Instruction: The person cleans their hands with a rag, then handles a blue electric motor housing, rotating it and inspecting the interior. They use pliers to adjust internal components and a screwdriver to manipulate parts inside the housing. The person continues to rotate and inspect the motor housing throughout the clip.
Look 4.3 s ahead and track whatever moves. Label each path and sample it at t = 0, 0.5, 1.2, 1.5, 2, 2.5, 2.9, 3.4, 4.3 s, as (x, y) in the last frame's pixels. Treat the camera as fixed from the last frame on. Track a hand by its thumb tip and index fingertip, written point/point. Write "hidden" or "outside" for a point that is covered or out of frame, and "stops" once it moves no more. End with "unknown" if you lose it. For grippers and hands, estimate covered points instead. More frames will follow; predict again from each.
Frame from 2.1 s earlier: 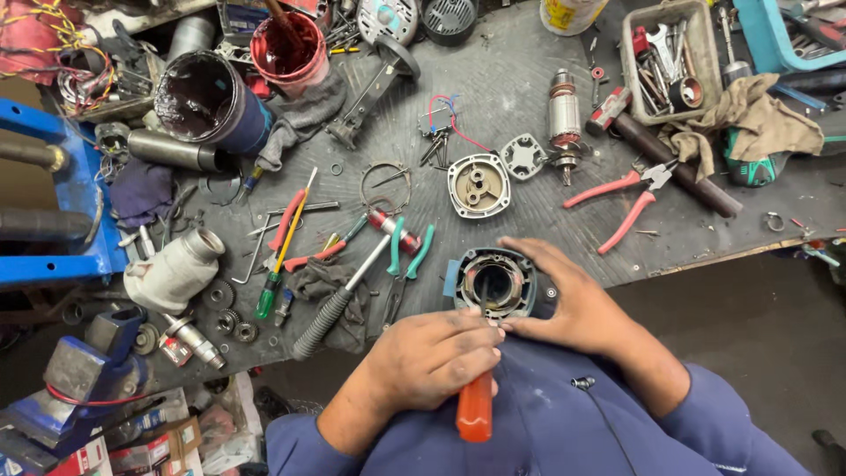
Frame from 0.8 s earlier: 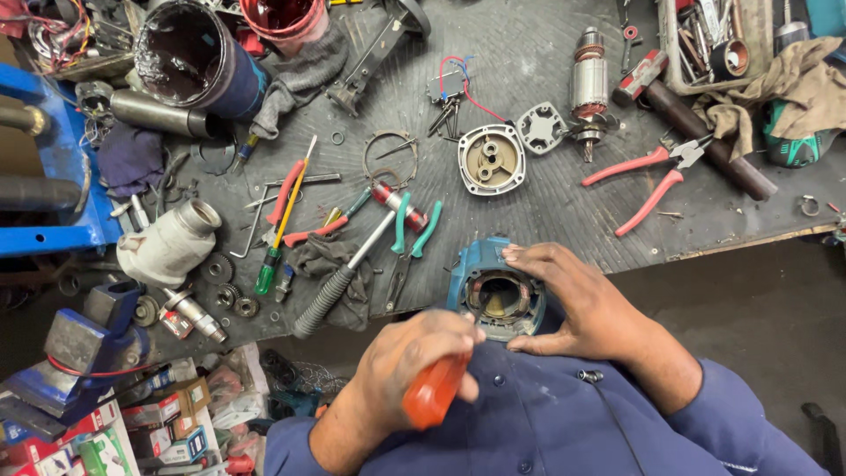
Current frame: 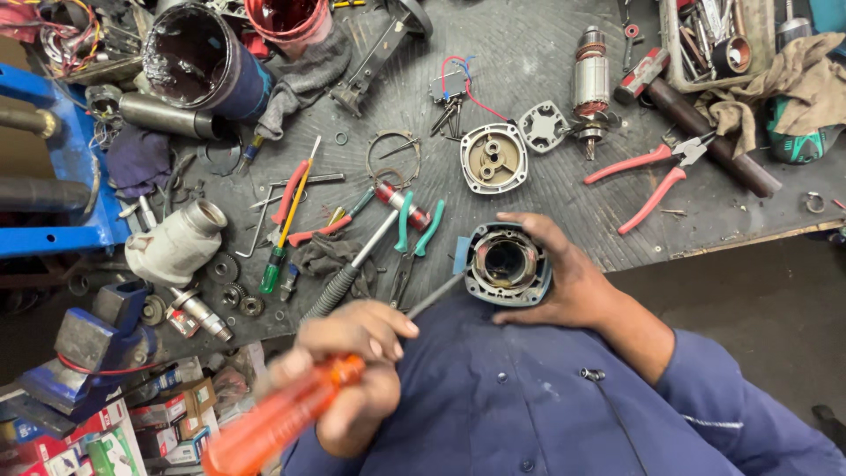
blue motor housing: (505, 264) (547, 254) (531, 233) (512, 228) (489, 249) stops
orange-handled screwdriver: (337, 374) (246, 297) (324, 199) (294, 215) (299, 208) stops
left hand: (329, 435)/(282, 360) (158, 345)/(160, 270) (343, 200)/(343, 165) (356, 167)/(353, 146) (397, 123)/(389, 119) (452, 273)/(456, 259) (451, 287)/(462, 268) (469, 271)/(461, 253) (337, 254)/(337, 231)
right hand: (501, 322)/(516, 223) (519, 273)/(571, 199) (544, 283)/(526, 163) (501, 273)/(519, 166) (485, 296)/(509, 188) (498, 295)/(504, 202) (496, 290)/(507, 201) (504, 286)/(512, 195) (426, 141)/(423, 127)

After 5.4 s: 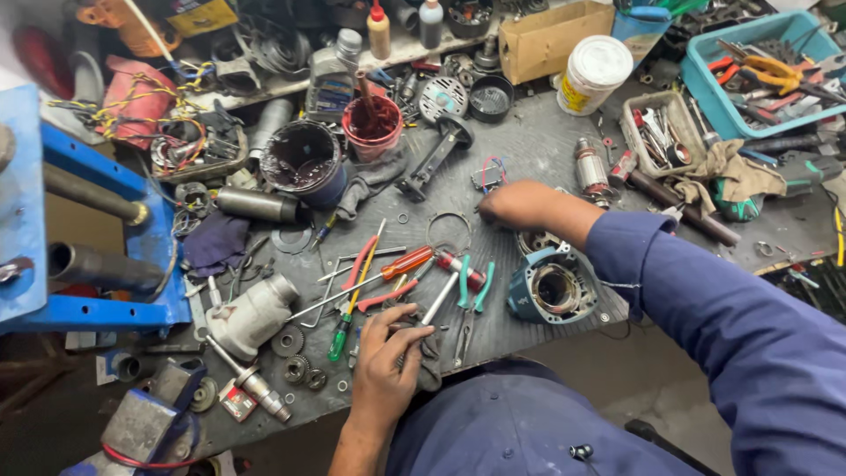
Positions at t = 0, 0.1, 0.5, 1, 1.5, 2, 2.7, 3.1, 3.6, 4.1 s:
long thin screw: hidden hidden hidden (547, 253) (564, 261) hidden hidden hidden hidden hidden
left hand: (416, 344)/(427, 328) (431, 341)/(444, 326) (462, 322)/(472, 305) (535, 290)/(518, 260) (571, 280)/(567, 258) (564, 292)/(571, 283) (535, 276)/(532, 257) (530, 305)/(515, 261) (521, 301)/(511, 269) (516, 297)/(503, 259)
right hand: (484, 233)/(481, 222) (485, 229)/(483, 220) (481, 225)/(473, 218) (578, 252)/(577, 240) (570, 292)/(570, 271) (565, 328)/(550, 257) (571, 331)/(564, 285) (576, 322)/(560, 275) (571, 328)/(555, 278) (563, 325)/(558, 286)

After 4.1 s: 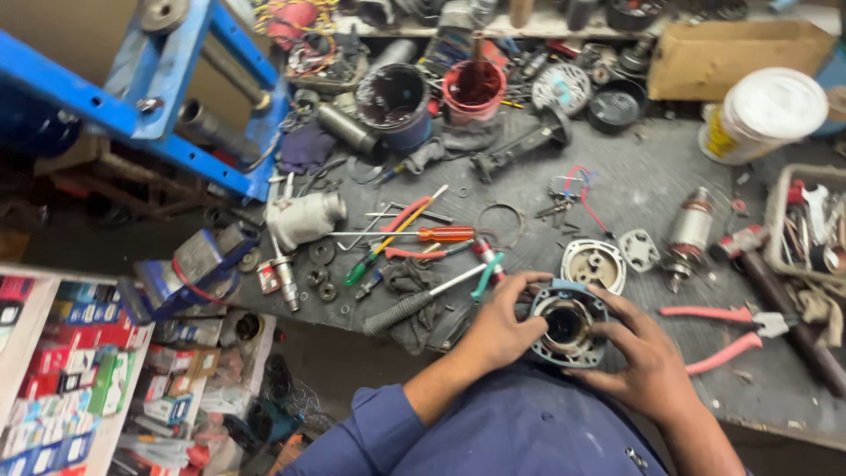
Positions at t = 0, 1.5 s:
orange-handled screwdriver: (408, 234) (546, 248)
left hand: (541, 320)/(547, 277) (539, 272)/(525, 164)
right hand: (576, 373)/(591, 332) (575, 344)/(589, 300)

